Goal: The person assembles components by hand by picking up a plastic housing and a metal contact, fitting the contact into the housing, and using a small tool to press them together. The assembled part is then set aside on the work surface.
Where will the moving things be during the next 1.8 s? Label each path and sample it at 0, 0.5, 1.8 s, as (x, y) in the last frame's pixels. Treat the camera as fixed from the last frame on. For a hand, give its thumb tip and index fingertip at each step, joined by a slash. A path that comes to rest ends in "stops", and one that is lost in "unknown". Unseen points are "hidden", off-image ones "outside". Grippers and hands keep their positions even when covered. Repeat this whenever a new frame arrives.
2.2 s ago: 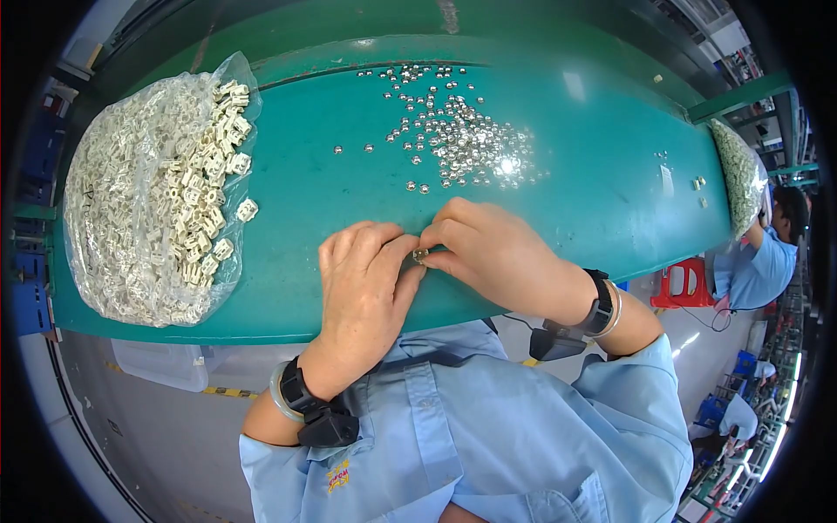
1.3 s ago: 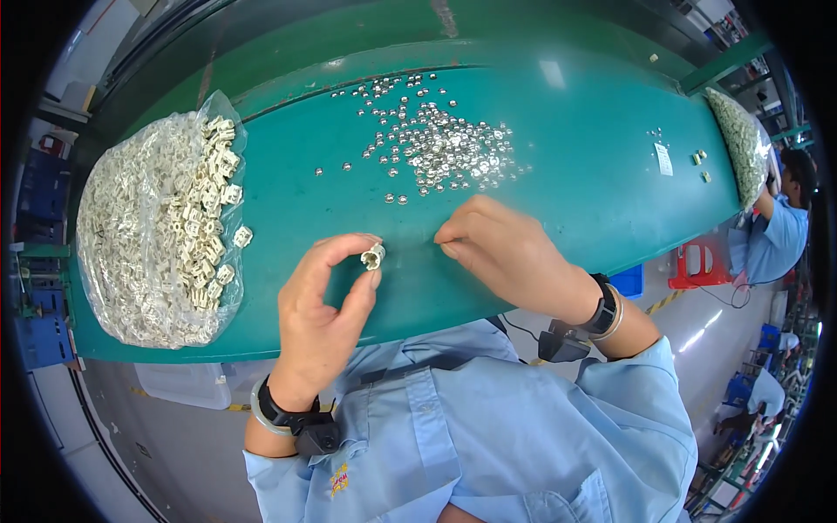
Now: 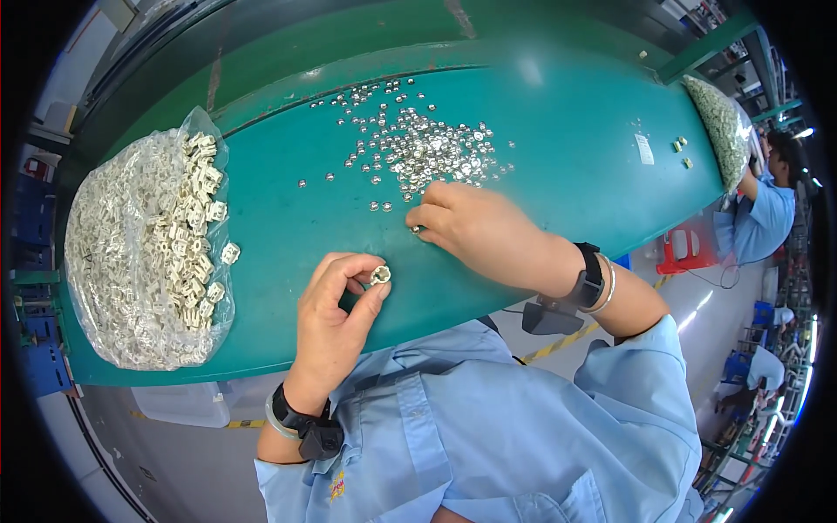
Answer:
round metal contact: (416, 228) (417, 233) (382, 277)
right hand: (423, 238)/(418, 222) (426, 243)/(421, 231) (401, 287)/(390, 270)

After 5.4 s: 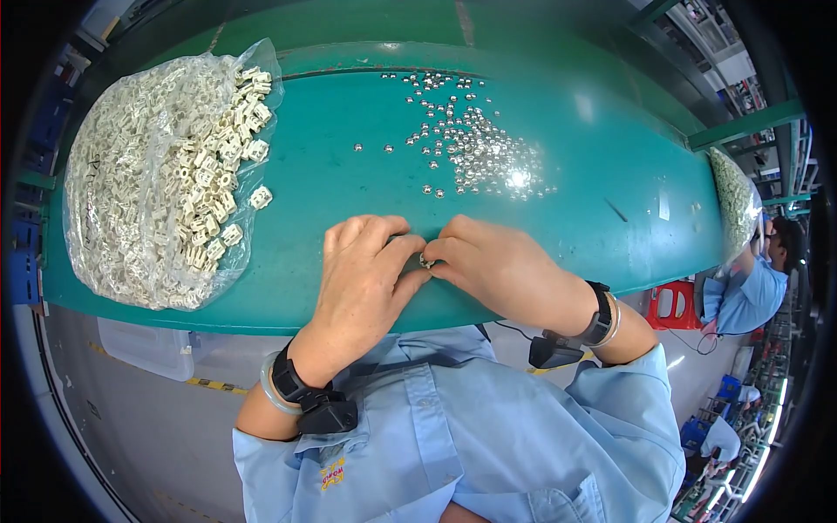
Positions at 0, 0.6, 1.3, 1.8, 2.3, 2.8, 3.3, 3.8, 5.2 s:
cream plastic housing: (425, 261) (423, 262) (421, 258) (420, 255) (436, 267) (437, 271) (440, 273) (440, 273) (453, 267)
round metal contact: (425, 260) (422, 262) (435, 244) (444, 230) stops
round metal contact: hidden hidden hidden (544, 189) (535, 214) (525, 241) (526, 242) hidden (460, 264)
left hand: (419, 276)/(418, 246) (415, 276)/(421, 249) (411, 245)/(443, 223) (419, 274)/(421, 243) (436, 284)/(435, 257) (436, 287)/(438, 262) (438, 288)/(441, 264) (437, 288)/(442, 264) (450, 279)/(457, 252)
right hand: (439, 275)/(431, 256) (449, 271)/(445, 253) (539, 212)/(538, 198) (549, 193)/(550, 186) (536, 240)/(538, 235) (539, 245)/(537, 235) (534, 241)/(533, 235) (530, 245)/(529, 240) (477, 261)/(480, 259)

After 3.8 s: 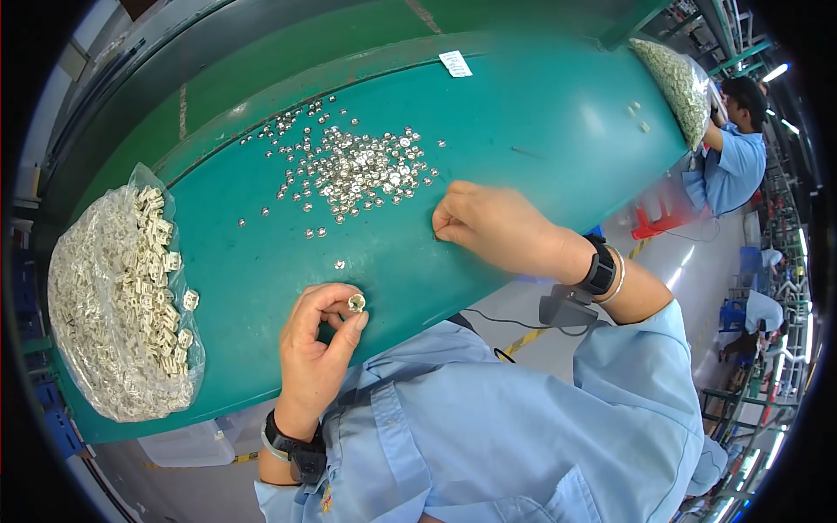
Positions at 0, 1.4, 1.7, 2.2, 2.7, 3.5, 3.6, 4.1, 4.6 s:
left hand: (361, 317)/(352, 296) (369, 305)/(358, 281) (368, 305)/(358, 281) (367, 303)/(356, 281) (368, 303)/(353, 281) (365, 305)/(353, 281) (364, 306)/(350, 277) (358, 312)/(321, 265) (343, 315)/(298, 260)
right hand: (444, 235)/(443, 228) (377, 283)/(385, 276) (375, 279)/(383, 273) (372, 279)/(382, 275) (368, 281)/(376, 277) (366, 281)/(373, 273) (366, 280)/(372, 273) (376, 297)/(343, 281) (381, 301)/(361, 289)

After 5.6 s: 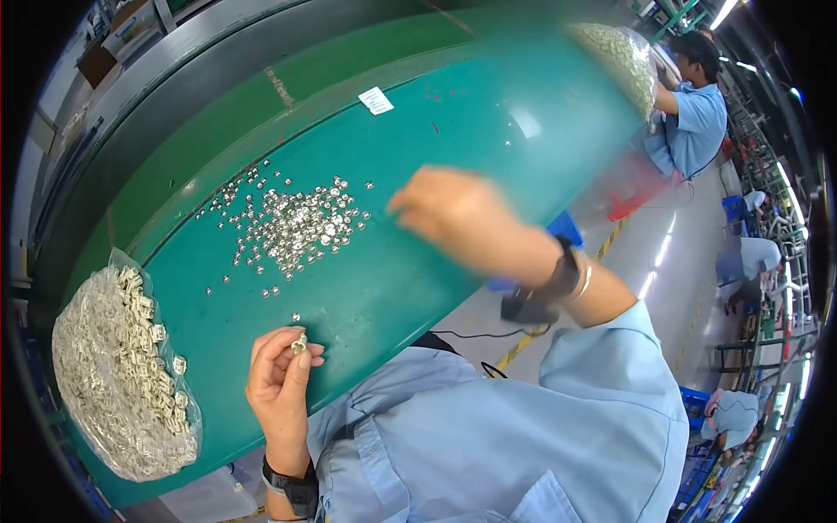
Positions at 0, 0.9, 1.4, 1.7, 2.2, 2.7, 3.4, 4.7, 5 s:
cream plastic housing: (299, 345) (318, 341) (320, 340) (318, 341) (317, 343) (319, 340) (320, 341) (286, 339) (284, 337)
thin dark metal tool: (422, 209) (320, 334) (310, 343) hidden hidden hidden hidden (322, 338) (318, 335)
left hand: (307, 352)/(297, 330) (324, 349)/(311, 329) (329, 348)/(312, 330) (328, 347)/(313, 329) (326, 346)/(315, 326) (329, 346)/(317, 324) (328, 347)/(317, 323) (283, 347)/(281, 325) (266, 345)/(273, 320)
right hand: (410, 227)/(403, 211) (345, 329)/(331, 317) (339, 342)/(323, 338) (337, 345)/(318, 341) (347, 356)/(322, 346) (353, 345)/(327, 335) (351, 355)/(338, 347) (346, 341)/(338, 327) (339, 344)/(328, 328)

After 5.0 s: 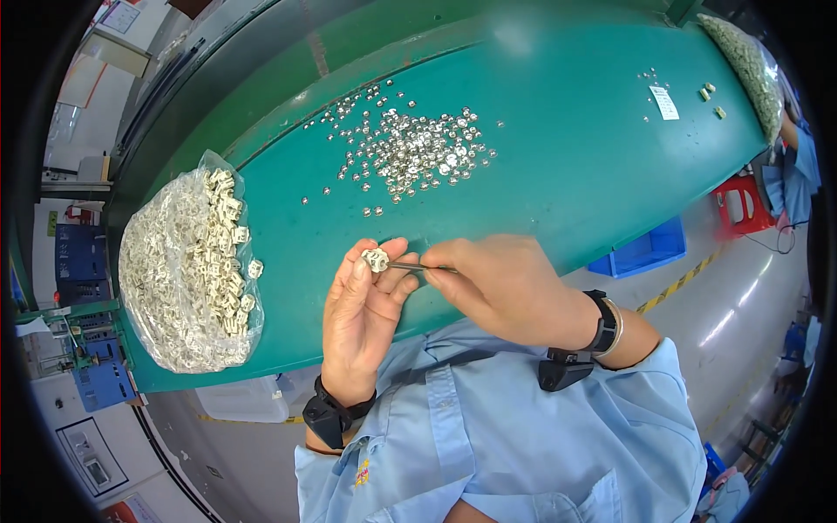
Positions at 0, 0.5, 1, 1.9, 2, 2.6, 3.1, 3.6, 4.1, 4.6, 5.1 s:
cream plastic housing: (375, 260) (380, 255) (381, 255) (378, 247) (378, 248) (394, 245) (395, 254) (382, 247) (360, 256) (342, 264) (366, 278)
thin dark metal tool: (416, 267) (411, 261) (412, 262) (405, 256) (407, 257) (423, 264) (419, 264) (411, 261) (499, 208) (537, 165) (537, 165)
left hand: (354, 264)/(369, 241) (365, 261)/(374, 236) (374, 261)/(377, 233) (363, 250)/(375, 228) (367, 253)/(375, 229) (389, 253)/(390, 220) (394, 264)/(394, 233) (376, 254)/(379, 228) (368, 260)/(379, 232) (356, 274)/(350, 252) (376, 288)/(369, 271)
right hand: (434, 281)/(427, 262) (429, 278)/(427, 258) (433, 280)/(432, 261) (428, 273)/(432, 258) (429, 276)/(430, 259) (431, 286)/(422, 269) (428, 279)/(411, 260) (427, 274)/(416, 264) (525, 215)/(518, 199) (565, 171)/(559, 155) (503, 154)/(501, 144)

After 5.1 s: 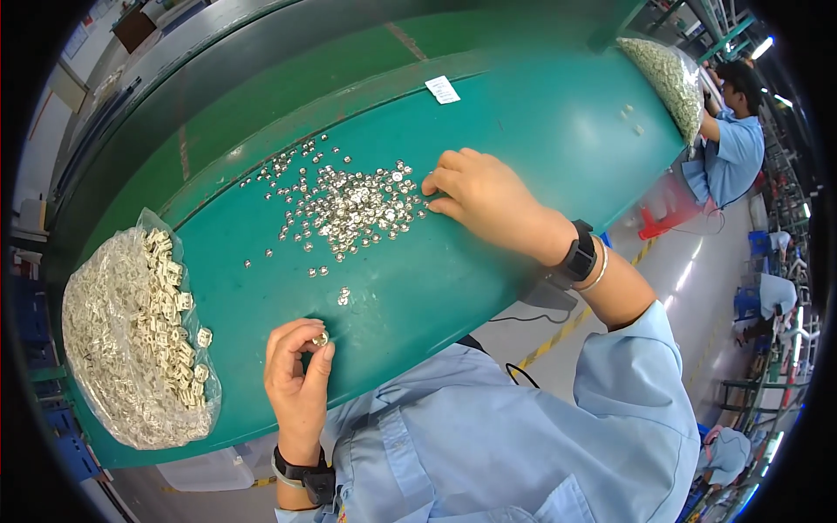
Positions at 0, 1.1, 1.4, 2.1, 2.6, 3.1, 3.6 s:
cream plastic housing: (319, 337) (313, 335) (312, 333) (311, 331) (330, 331) (336, 330) (337, 329)
round metal contact: hidden (435, 215) hidden hidden hidden (416, 293) (416, 294)
right hand: (436, 202)/(433, 192) (469, 239)/(442, 216) (467, 292)/(440, 263) (453, 329)/(437, 295) (457, 326)/(454, 317) (428, 290)/(424, 282) (427, 300)/(417, 288)

